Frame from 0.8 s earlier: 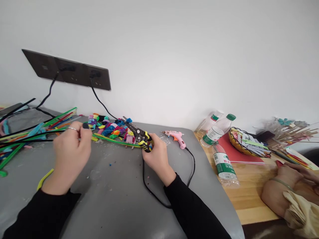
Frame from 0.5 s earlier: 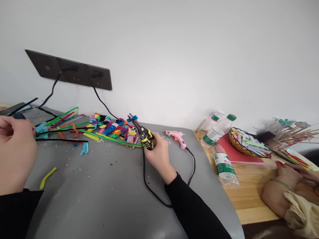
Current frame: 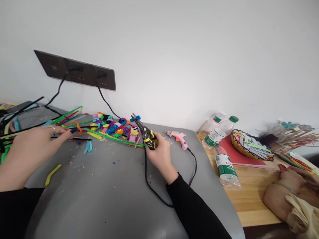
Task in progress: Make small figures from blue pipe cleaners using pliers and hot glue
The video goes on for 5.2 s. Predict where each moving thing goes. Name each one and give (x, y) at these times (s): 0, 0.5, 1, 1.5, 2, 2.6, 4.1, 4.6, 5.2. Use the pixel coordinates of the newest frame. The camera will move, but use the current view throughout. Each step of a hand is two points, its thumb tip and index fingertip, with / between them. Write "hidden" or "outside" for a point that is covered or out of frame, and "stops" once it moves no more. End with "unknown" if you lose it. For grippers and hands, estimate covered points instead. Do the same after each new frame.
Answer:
black and yellow pliers: (147, 135) (145, 136) (141, 138) (143, 137) (140, 141) (143, 140) (142, 140) (144, 137) (143, 138)
short blue pipe cleaner piece: (135, 119) (134, 119) (130, 122) (123, 122) (128, 127) (125, 124) (130, 161) stops
left hand: (70, 133)/(67, 138) (126, 123)/(130, 120) (127, 122)/(126, 130) (121, 122)/(122, 127) (120, 127)/(125, 122) (119, 125)/(124, 125) (119, 130)/(122, 135) (110, 124)/(110, 125) (121, 135)/(127, 135)
right hand: (149, 147)/(148, 138) (147, 148)/(146, 140) (145, 152)/(142, 138) (146, 152)/(143, 134) (143, 153)/(140, 142) (146, 152)/(143, 136) (153, 148)/(149, 131) stops

